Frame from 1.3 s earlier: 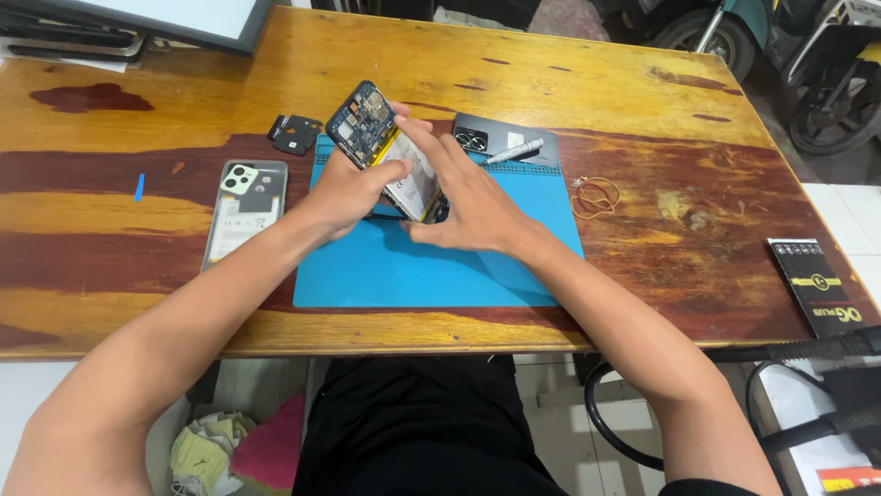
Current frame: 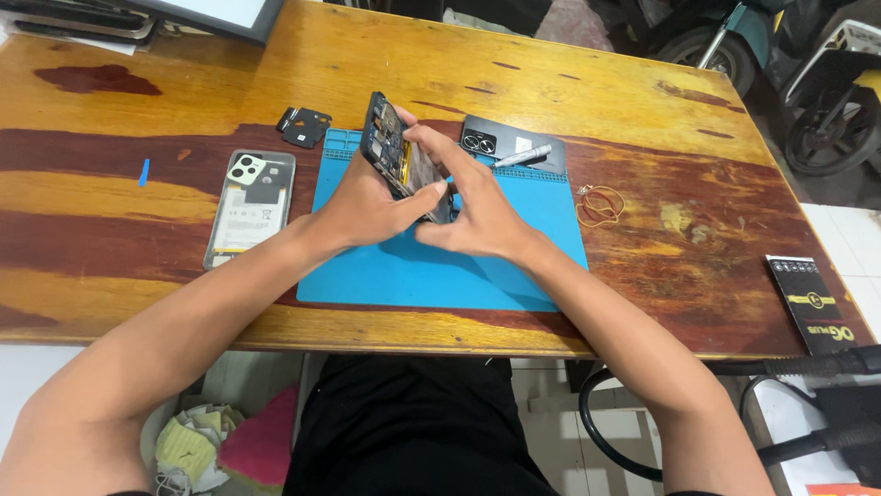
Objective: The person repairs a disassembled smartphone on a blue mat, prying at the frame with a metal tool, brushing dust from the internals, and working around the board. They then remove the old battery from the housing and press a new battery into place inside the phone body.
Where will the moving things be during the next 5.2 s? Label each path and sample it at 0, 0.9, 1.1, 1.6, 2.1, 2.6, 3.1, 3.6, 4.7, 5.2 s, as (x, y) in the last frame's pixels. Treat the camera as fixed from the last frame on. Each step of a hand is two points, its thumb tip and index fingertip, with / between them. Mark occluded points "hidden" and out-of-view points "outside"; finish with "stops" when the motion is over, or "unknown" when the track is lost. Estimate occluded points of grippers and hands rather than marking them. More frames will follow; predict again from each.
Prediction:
opened smartphone body with exposed board and battery: (407, 161) (406, 165) (407, 168) (408, 179) (408, 177) (370, 157) (319, 130) (355, 159) (373, 155) (397, 143)
black plastic phone midframe: hidden hidden hidden hidden hidden hidden (423, 175) (391, 136) (380, 147) (400, 138)
left hand: (435, 190)/(417, 123) (431, 190)/(418, 127) (442, 205)/(424, 135) (426, 211)/(418, 137) (426, 207)/(421, 139) (383, 156)/(382, 108) (238, 52)/(312, 79) (254, 78)/(364, 113) (304, 89)/(372, 96) (340, 86)/(395, 96)
right hand: (421, 227)/(409, 134) (422, 226)/(418, 135) (425, 222)/(419, 138) (437, 232)/(414, 147) (432, 233)/(418, 139) (416, 210)/(416, 135) (439, 210)/(452, 159) (410, 197)/(438, 153) (384, 219)/(414, 162) (414, 214)/(429, 144)

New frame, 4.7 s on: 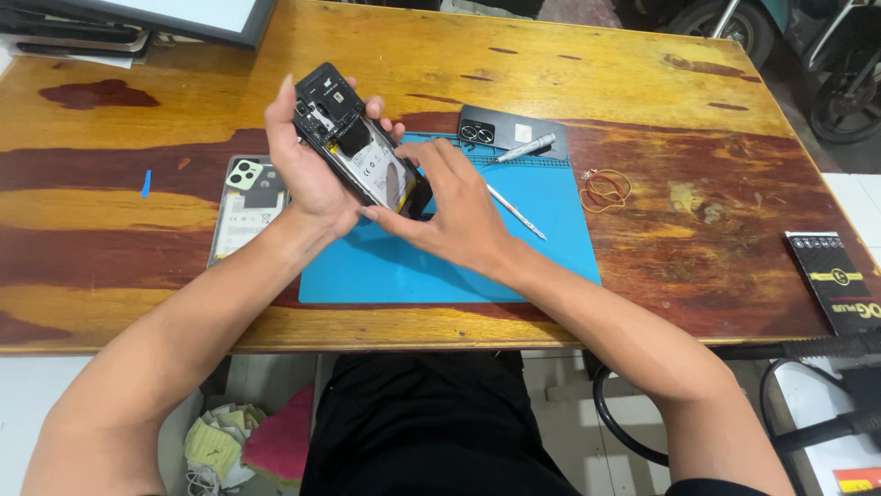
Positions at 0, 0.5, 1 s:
opened smartphone body with exposed board and battery: (355, 149) (381, 135) (426, 102)
black plastic phone midframe: (362, 141) (384, 130) (424, 98)
left hand: (279, 85)/(351, 89) (316, 80)/(376, 87) (344, 76)/(382, 89)
right hand: (371, 215)/(399, 154) (403, 208)/(416, 134) (451, 159)/(475, 69)

